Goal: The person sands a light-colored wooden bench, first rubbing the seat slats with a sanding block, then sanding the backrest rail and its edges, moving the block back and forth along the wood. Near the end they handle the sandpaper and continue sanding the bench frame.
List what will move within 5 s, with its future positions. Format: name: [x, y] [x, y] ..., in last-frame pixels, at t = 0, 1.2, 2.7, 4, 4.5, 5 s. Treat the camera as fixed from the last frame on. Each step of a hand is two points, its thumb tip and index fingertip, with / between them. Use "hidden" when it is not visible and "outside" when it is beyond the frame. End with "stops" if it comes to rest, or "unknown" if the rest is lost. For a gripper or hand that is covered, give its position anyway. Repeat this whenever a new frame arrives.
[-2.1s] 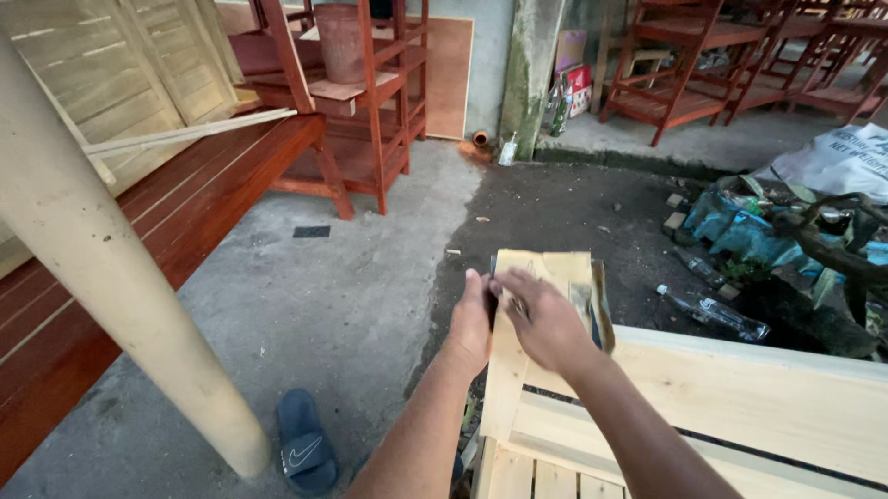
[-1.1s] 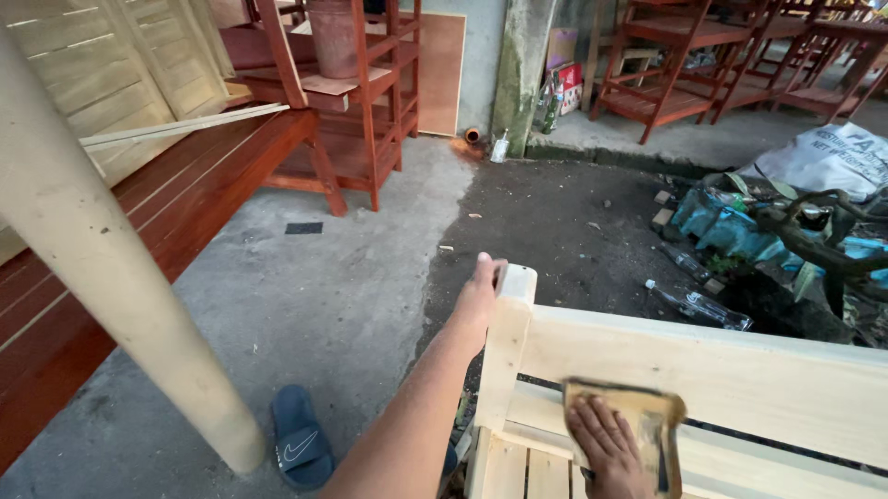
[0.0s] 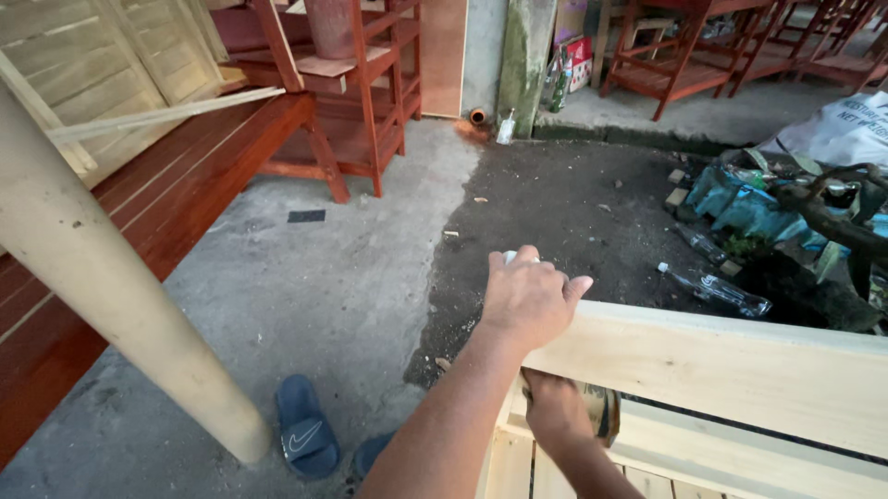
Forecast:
folded sandpaper sheet, black with tan backing: [583, 412] [587, 416] [589, 414] [621, 422] [624, 327] [598, 298]
left hand: [588, 280]/[554, 297] [585, 278]/[553, 298] [585, 279]/[555, 297] [544, 271]/[545, 251] [536, 271]/[558, 267] [538, 290]/[559, 276]
right hand: [536, 404]/[522, 374] [531, 397]/[518, 367] [531, 396]/[520, 369] [603, 445]/[583, 399] [685, 326]/[668, 311] [631, 307]/[632, 280]

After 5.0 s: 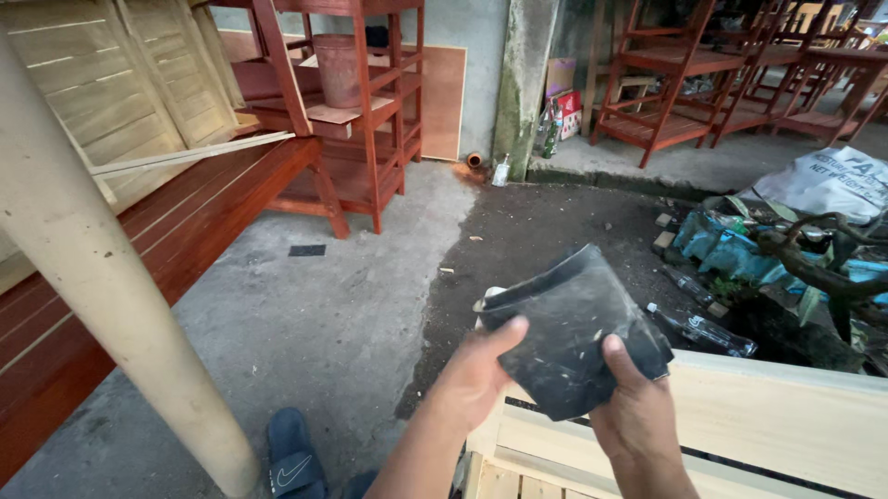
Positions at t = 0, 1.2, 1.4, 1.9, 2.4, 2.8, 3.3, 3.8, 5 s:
folded sandpaper sheet, black with tan backing: [576, 333] [499, 298] [479, 295] [486, 300] [483, 307] [485, 305] [483, 305] [489, 299] [484, 306]
left hand: [519, 323]/[540, 311] [493, 315]/[482, 303] [513, 304]/[513, 285] [531, 340]/[528, 323] [516, 338]/[516, 308] [510, 336]/[516, 306] [518, 338]/[519, 323] [511, 326]/[512, 292] [521, 342]/[525, 313]
right hand: [607, 341]/[609, 317] [527, 316]/[531, 319] [531, 316]/[534, 320] [577, 322]/[570, 316] [564, 319]/[562, 319] [561, 326]/[560, 319] [562, 326]/[558, 323] [560, 327]/[557, 323] [564, 317]/[565, 319]

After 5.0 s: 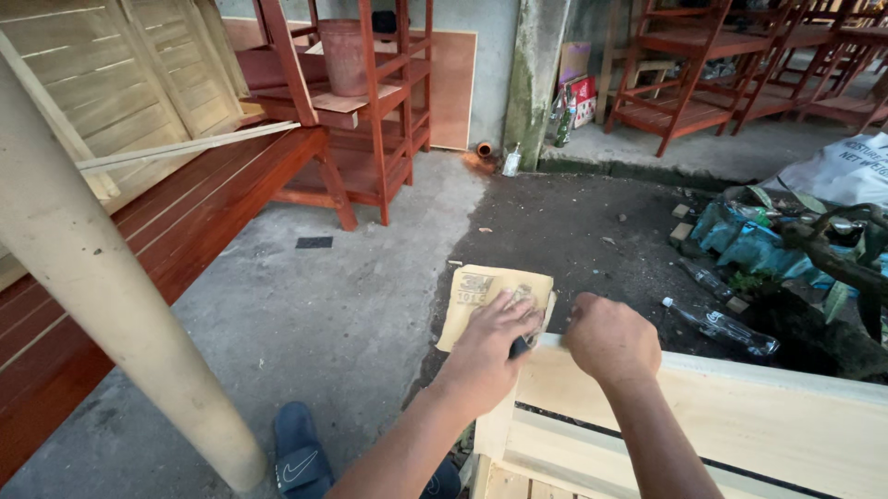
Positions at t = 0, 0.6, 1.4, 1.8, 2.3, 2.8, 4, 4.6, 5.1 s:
folded sandpaper sheet, black with tan backing: [494, 304] [508, 276] [677, 256] [592, 341] [681, 339] [870, 383] outside outside outside
left hand: [532, 342]/[537, 311] [511, 300]/[514, 279] [542, 268]/[546, 273] [531, 282]/[528, 281] [538, 286]/[531, 292] [541, 294]/[527, 304] [532, 311]/[533, 304] [599, 331]/[574, 340] [601, 330]/[573, 336]
right hand: [579, 316]/[579, 317] [576, 312]/[581, 318] [702, 326]/[691, 312] [571, 372]/[549, 320] [653, 389]/[643, 331] [791, 435]/[793, 362] outside outside outside

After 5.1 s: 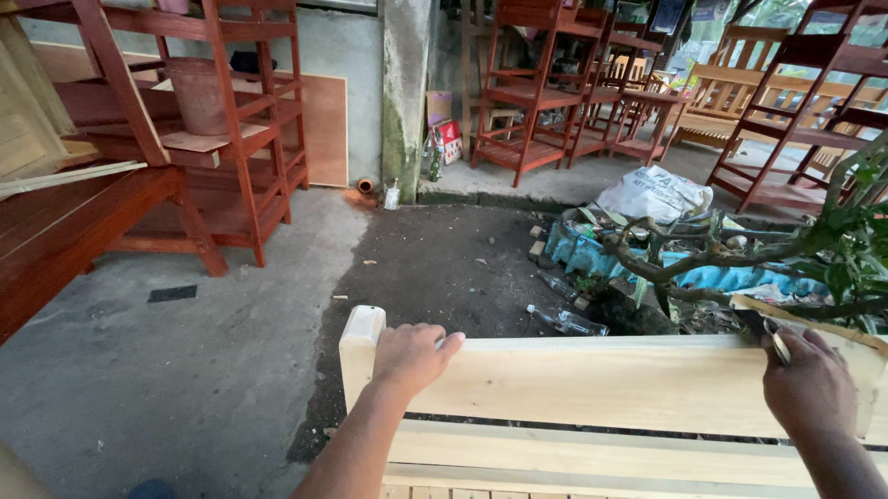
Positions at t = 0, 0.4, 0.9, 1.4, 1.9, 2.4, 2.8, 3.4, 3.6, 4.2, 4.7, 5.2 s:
folded sandpaper sheet, black with tan backing: [812, 349] [799, 352] [564, 336] [564, 341] [554, 352] [487, 341] [448, 343] [471, 345] [513, 354] [441, 280] [440, 322] [435, 358]
left hand: [459, 336]/[439, 346] [458, 337]/[439, 345] [443, 335]/[434, 343] [435, 306]/[441, 312] [382, 299]/[395, 303] [394, 289]/[402, 302] [397, 291]/[403, 305] [392, 288]/[399, 307] [398, 288]/[405, 307] [424, 322]/[409, 331] [435, 365]/[425, 351] [429, 400]/[417, 399]
right hand: [756, 338]/[764, 333] [742, 340]/[749, 327] [564, 374]/[543, 335] [549, 370]/[533, 336] [510, 343]/[509, 335] [460, 337]/[476, 350] [425, 338]/[437, 346] [448, 352]/[446, 335] [478, 353]/[478, 339] [450, 280]/[452, 291] [450, 324]/[443, 343] [441, 360]/[445, 386]

